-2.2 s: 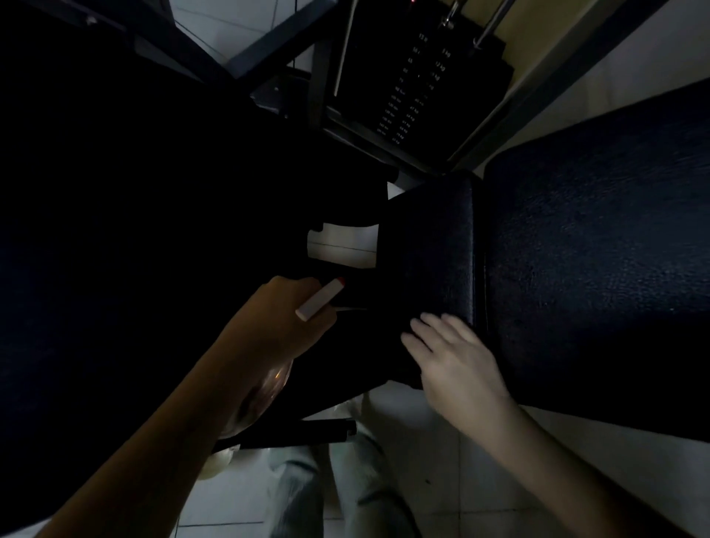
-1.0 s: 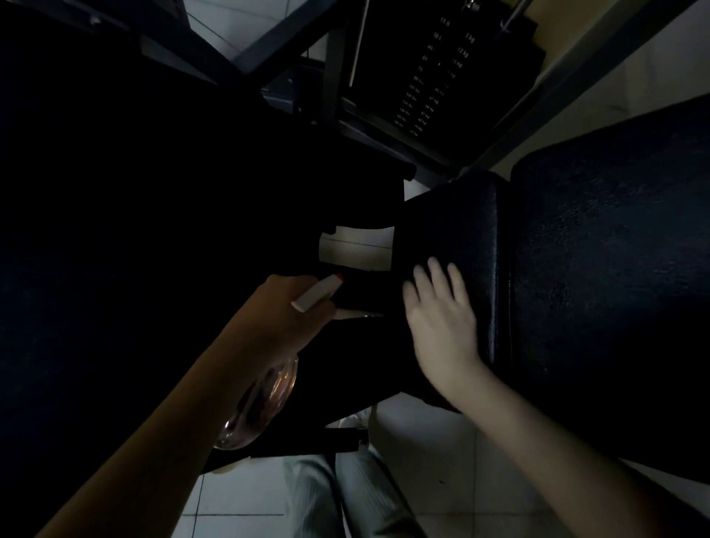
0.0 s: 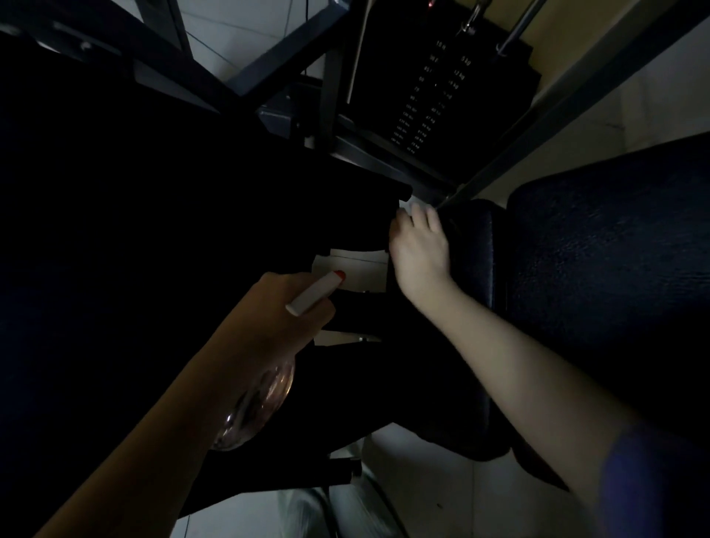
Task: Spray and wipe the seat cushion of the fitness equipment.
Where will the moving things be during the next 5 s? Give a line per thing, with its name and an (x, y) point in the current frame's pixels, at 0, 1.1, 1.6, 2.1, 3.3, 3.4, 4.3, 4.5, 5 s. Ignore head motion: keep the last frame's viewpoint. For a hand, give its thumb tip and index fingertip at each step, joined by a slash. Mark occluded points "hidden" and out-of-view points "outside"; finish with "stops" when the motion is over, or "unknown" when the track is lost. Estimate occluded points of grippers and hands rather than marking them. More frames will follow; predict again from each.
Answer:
pink spray bottle with white and red nozzle: (272, 374) (286, 391) (290, 392) (290, 397) outside outside outside hidden hidden
dark cleaning cloth: hidden (489, 327) (409, 386) hidden outside outside outside hidden hidden
left hand: (334, 293)/(335, 315) (353, 314)/(360, 279) (340, 347)/(346, 310) (347, 338)/(353, 295) outside outside unknown
right hand: (400, 256)/(398, 250) (447, 333)/(436, 307) (385, 405)/(381, 403) (450, 424)/(434, 400) outside outside unknown

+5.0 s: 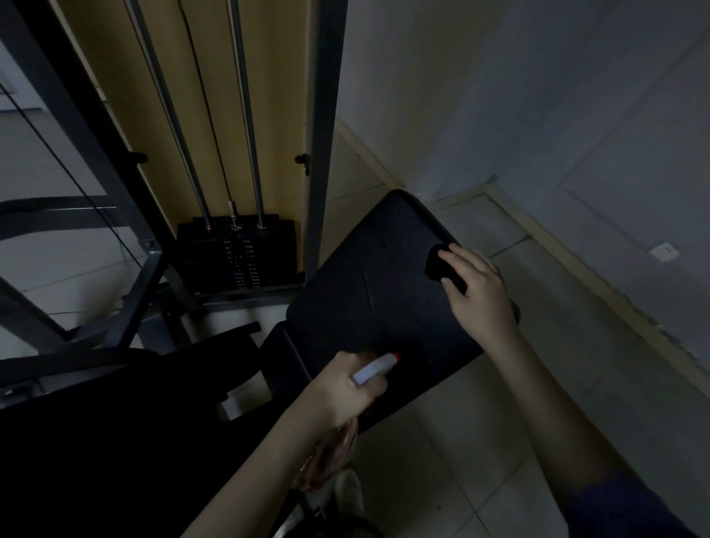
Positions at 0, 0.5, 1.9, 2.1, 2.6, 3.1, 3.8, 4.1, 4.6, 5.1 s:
pink spray bottle with white and red nozzle: (337, 433) (321, 442) (300, 441) (302, 443) (308, 443) (310, 437) (316, 393) (313, 382) (310, 367) (293, 372)
dark cleaning cloth: (446, 266) (445, 268) (465, 340) (465, 291) (461, 339) (429, 353) (417, 323) (409, 272) (407, 233) (402, 240)
left hand: (391, 369)/(402, 380) (358, 370)/(368, 371) (331, 368)/(338, 357) (331, 371)/(338, 364) (337, 372)/(343, 370) (342, 368)/(342, 376) (344, 340)/(339, 346) (338, 325)/(330, 333) (327, 316)/(323, 319) (314, 321)/(315, 325)
right hand: (448, 279)/(443, 251) (447, 281)/(442, 254) (467, 350)/(447, 322) (467, 305)/(460, 271) (463, 351)/(437, 321) (417, 360)/(400, 343) (405, 335)/(387, 315) (383, 295)/(371, 259) (395, 254)/(382, 217) (396, 254)/(381, 225)

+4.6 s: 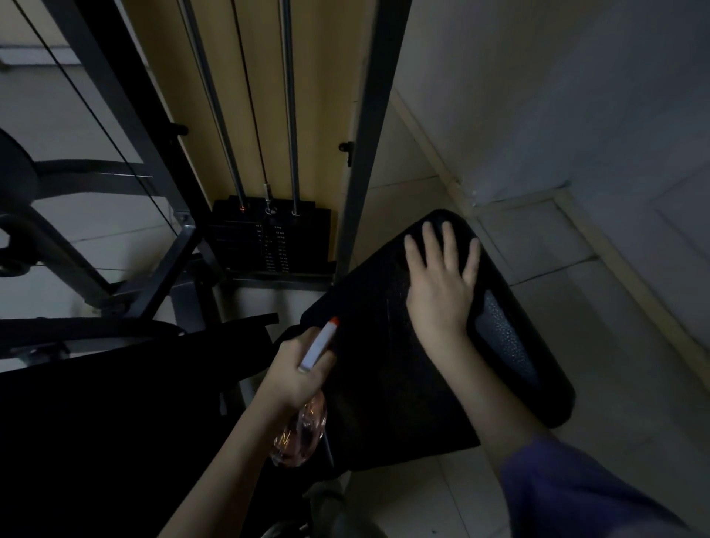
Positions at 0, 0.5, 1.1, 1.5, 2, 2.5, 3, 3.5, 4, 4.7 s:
pink spray bottle with white and red nozzle: (304, 406) (286, 407) (270, 429) (266, 457) (262, 472) (255, 481) (258, 493) (248, 502) (252, 488) (244, 467)
dark cleaning cloth: (446, 264) (438, 273) (428, 287) (425, 292) (424, 317) (420, 381) (408, 445) (377, 441) (401, 361) (356, 348)
left hand: (334, 351)/(331, 349) (318, 353)/(320, 354) (305, 359)/(306, 368) (310, 389)/(324, 380) (308, 414)/(324, 394) (299, 417)/(315, 392) (307, 430)/(321, 415) (298, 440)/(312, 422) (294, 426)/(307, 407) (280, 401)/(289, 379)
right hand: (427, 287)/(418, 240) (428, 287)/(416, 249) (400, 305)/(382, 272) (398, 309)/(378, 279) (404, 337)/(383, 304) (401, 394)/(382, 367) (389, 447)/(372, 419) (361, 454)/(347, 419) (372, 367)/(361, 328) (350, 367)/(326, 336)

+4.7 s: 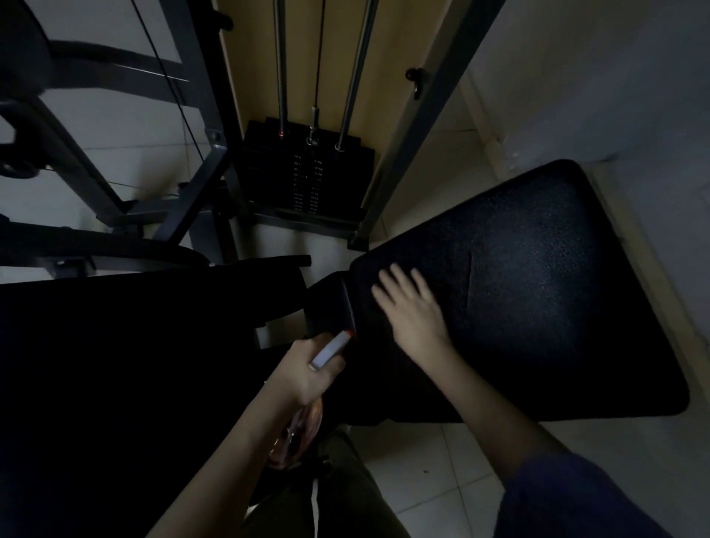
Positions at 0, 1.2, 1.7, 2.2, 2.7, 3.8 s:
pink spray bottle with white and red nozzle: (303, 410) (275, 429) (277, 442) (276, 457) (275, 470) outside
dark cleaning cloth: (415, 304) (393, 260) (417, 316) (420, 394) (417, 421) (474, 423)
left hand: (341, 350)/(348, 328) (311, 360)/(316, 337) (311, 373)/(315, 361) (313, 385)/(319, 368) (315, 400)/(321, 388) (411, 480)/(413, 478)
right hand: (406, 323)/(383, 288) (384, 268)/(369, 234) (406, 335)/(391, 299) (417, 411)/(395, 377) (401, 425)/(385, 401) (461, 432)/(434, 417)

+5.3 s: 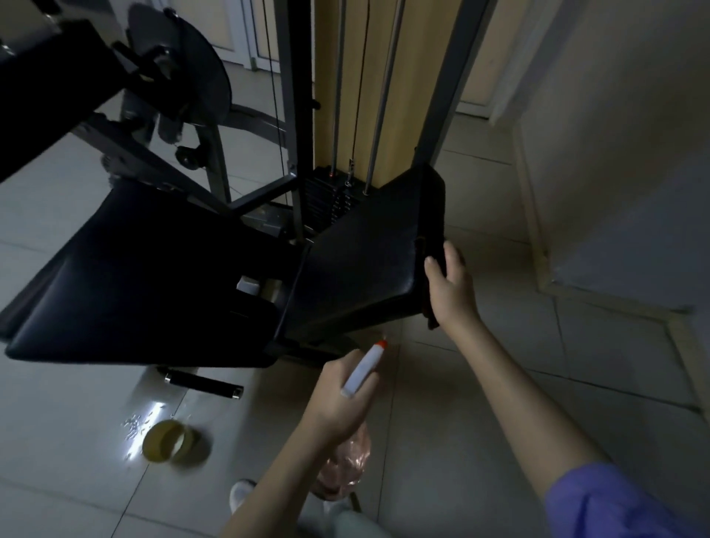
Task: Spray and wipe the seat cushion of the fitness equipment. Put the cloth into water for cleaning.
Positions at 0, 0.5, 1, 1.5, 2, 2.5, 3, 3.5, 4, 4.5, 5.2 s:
pink spray bottle with white and red nozzle: (347, 436) (314, 451) (301, 462) (297, 458) (288, 449) (267, 441) (270, 440) (260, 442) (250, 455) (256, 457) (240, 469)
dark cleaning cloth: (434, 286) (434, 285) (424, 272) (400, 317) (385, 319) (331, 337) (319, 340) (310, 342) (290, 344) (274, 354) (279, 354)
left hand: (379, 370)/(370, 384) (334, 372)/(335, 381) (320, 382)/(320, 389) (313, 388)/(313, 400) (303, 388)/(301, 403) (277, 388)/(273, 403) (278, 392)/(276, 408) (257, 398)/(262, 405) (248, 415)/(253, 418) (254, 419)/(260, 418) (237, 434)/(243, 427)
right hand: (428, 255)/(433, 234) (432, 255)/(439, 233) (422, 269)/(428, 238) (375, 320)/(348, 302) (375, 323)/(344, 308) (321, 342)/(294, 327) (308, 338)/(287, 329) (301, 341)/(280, 333) (281, 352)/(262, 348) (274, 368)/(247, 361) (271, 365)/(261, 357)

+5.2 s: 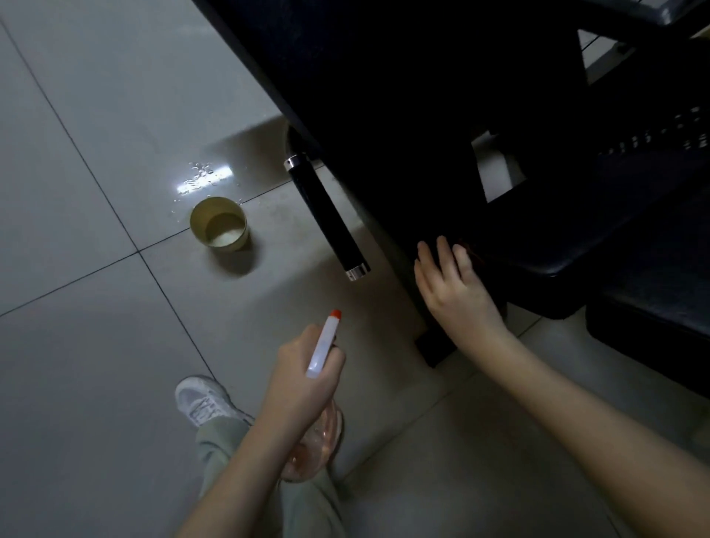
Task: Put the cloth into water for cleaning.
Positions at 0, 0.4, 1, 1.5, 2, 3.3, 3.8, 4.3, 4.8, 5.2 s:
pink spray bottle with white and red nozzle: (313, 416) (250, 403) (141, 324) (139, 265) (135, 246) stops
dark cleaning cloth: (464, 277) (378, 306) (245, 303) (222, 250) (225, 239) (208, 217) (215, 220) (223, 222) (223, 225) (222, 231)
left hand: (333, 342)/(342, 331) (279, 337)/(277, 342) (172, 302)/(169, 271) (162, 256)/(136, 236) (154, 243)/(130, 233) (200, 226)/(187, 195) (212, 229)/(209, 189) (217, 225)/(221, 228) (219, 238)/(220, 210) (208, 217)/(212, 195)
right hand: (441, 283)/(430, 253) (391, 334)/(369, 298) (236, 289)/(242, 293) (215, 234)/(217, 242) (219, 225)/(218, 233) (198, 221)/(200, 215) (193, 237)/(195, 232) (224, 215)/(224, 220) (212, 230)/(217, 224) (208, 237)/(210, 232)

